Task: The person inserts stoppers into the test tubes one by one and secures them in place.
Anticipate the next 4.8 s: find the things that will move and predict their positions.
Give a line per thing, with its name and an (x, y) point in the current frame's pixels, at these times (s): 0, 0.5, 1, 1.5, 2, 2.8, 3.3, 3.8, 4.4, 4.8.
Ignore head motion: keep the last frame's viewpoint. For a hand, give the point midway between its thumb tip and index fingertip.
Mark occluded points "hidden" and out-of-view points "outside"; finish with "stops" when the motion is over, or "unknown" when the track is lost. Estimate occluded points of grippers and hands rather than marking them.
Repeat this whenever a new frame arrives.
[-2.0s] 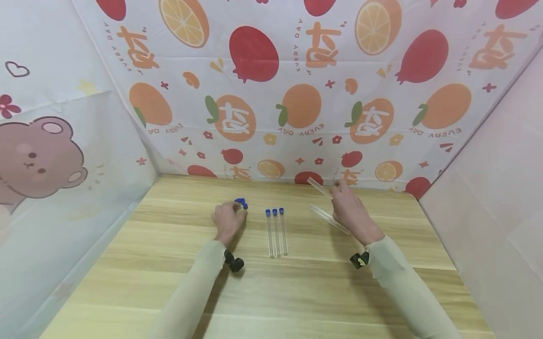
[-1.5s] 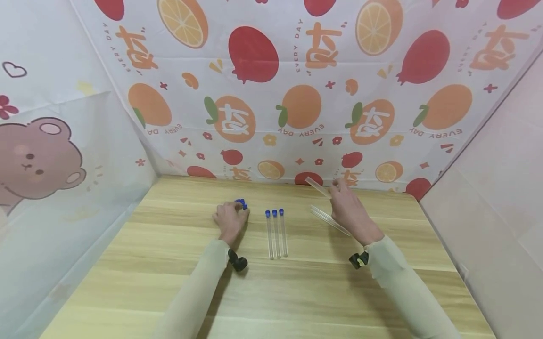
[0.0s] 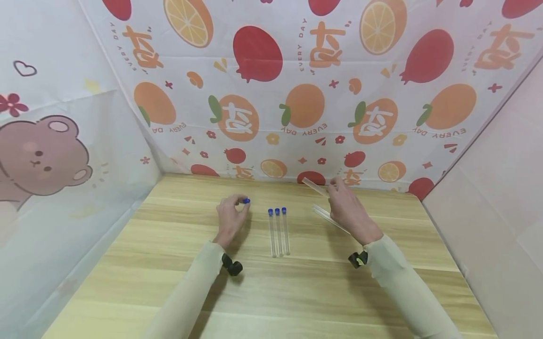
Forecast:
clear test tube: (320, 190) (314, 192) (309, 194) (304, 196) (298, 199) (293, 205) (293, 208) (292, 209) (289, 202) (286, 198)
blue stopper: (246, 201) (251, 199) (256, 200) (263, 201) (265, 201) (268, 202) (270, 203) (272, 203) (270, 195) (267, 191)
left hand: (234, 202) (238, 200) (244, 201) (249, 201) (249, 201) (251, 202) (253, 203) (255, 203) (256, 196) (253, 190)
right hand: (315, 197) (311, 199) (305, 201) (300, 205) (296, 208) (292, 213) (291, 214) (289, 213) (289, 212) (286, 206)

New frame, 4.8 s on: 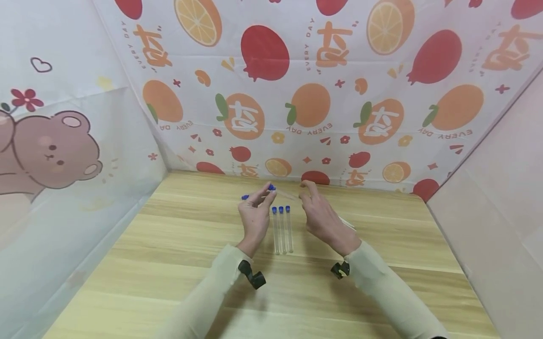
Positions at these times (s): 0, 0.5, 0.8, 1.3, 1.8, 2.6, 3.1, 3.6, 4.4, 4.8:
clear test tube: (291, 196) (289, 195) (291, 194) (291, 195) (282, 206) (267, 214) (262, 223) (264, 229) (267, 231) (268, 231)
blue stopper: (272, 188) (271, 188) (273, 186) (274, 185) hidden hidden hidden (260, 209) (265, 210) (267, 209)
left hand: (258, 187) (257, 186) (260, 185) (260, 184) (253, 189) (243, 195) (242, 202) (243, 208) (248, 214) (251, 214)
right hand: (291, 204) (290, 203) (288, 202) (287, 204) (274, 214) (262, 235) (253, 244) (249, 248) stops

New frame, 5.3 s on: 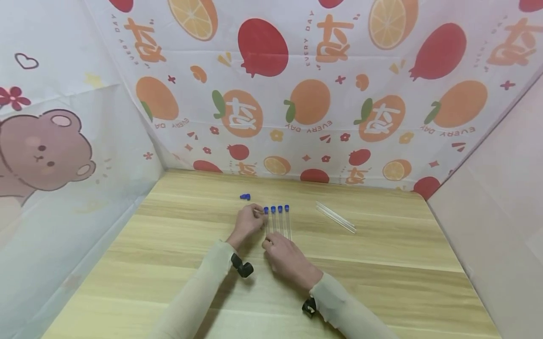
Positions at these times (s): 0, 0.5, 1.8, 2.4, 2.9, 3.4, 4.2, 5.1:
clear test tube: (268, 233) (271, 234) (284, 233) stops
blue stopper: (266, 210) (269, 211) (278, 210) stops
test tube with blue stopper: (275, 228) (275, 228) (286, 231) stops
test tube with blue stopper: (289, 228) (289, 228) (295, 224) (304, 219) (304, 228) stops
left hand: (251, 215) (254, 218) (264, 221) (260, 220) (253, 221) (237, 221) (214, 223) (221, 205)
right hand: (251, 250) (261, 243) (277, 236) (284, 229) (296, 220) (313, 216) (326, 220) (326, 222)

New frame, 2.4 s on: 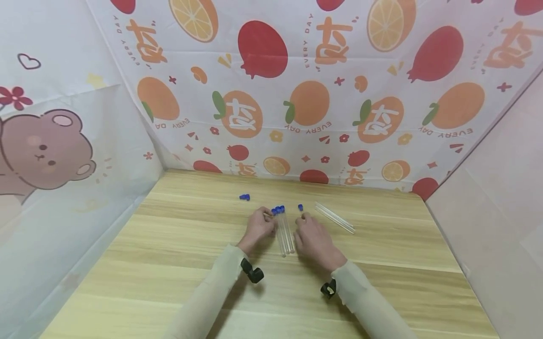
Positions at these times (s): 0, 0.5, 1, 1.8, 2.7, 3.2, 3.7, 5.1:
left hand: (260, 220) (253, 220) (237, 220) (214, 223) (221, 205) (226, 195) (229, 197) (221, 203)
right hand: (283, 229) (295, 220) (312, 216) (325, 220) stops

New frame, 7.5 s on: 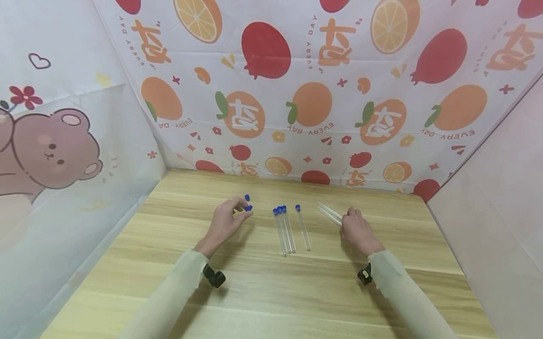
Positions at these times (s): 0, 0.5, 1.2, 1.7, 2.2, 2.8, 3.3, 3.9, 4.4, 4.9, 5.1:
clear test tube: (337, 215) (337, 215) (329, 211) (318, 205) (306, 201) (299, 203) (295, 207) stops
blue stopper: (249, 208) (249, 208) (252, 205) (256, 203) (259, 200) (265, 200) (268, 201) (269, 202) (269, 201) (273, 194) (273, 194)
left hand: (235, 211) (236, 210) (238, 206) (243, 204) (245, 202) (249, 201) (252, 203) (254, 203) (254, 202) (258, 197) (261, 197)
right hand: (333, 231) (330, 236) (326, 219) (317, 213) (309, 211) (303, 211) stops

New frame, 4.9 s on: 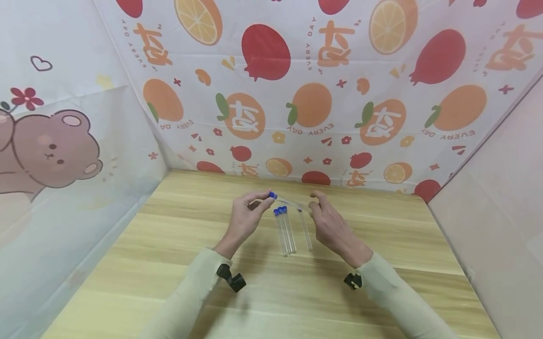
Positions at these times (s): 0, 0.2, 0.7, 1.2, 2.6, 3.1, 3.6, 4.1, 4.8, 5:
clear test tube: (294, 204) (294, 204) (296, 205) (296, 207) (296, 228) stops
blue stopper: (273, 195) (273, 195) (278, 192) (282, 188) (291, 207) stops
left hand: (258, 197) (261, 198) (267, 191) (271, 188) (274, 204) (274, 203) (274, 202) (269, 200) (237, 201) (227, 202)
right hand: (298, 210) (300, 210) (299, 218) (293, 224) (286, 242) (285, 245) (285, 243) (295, 230) (320, 214) (323, 214)

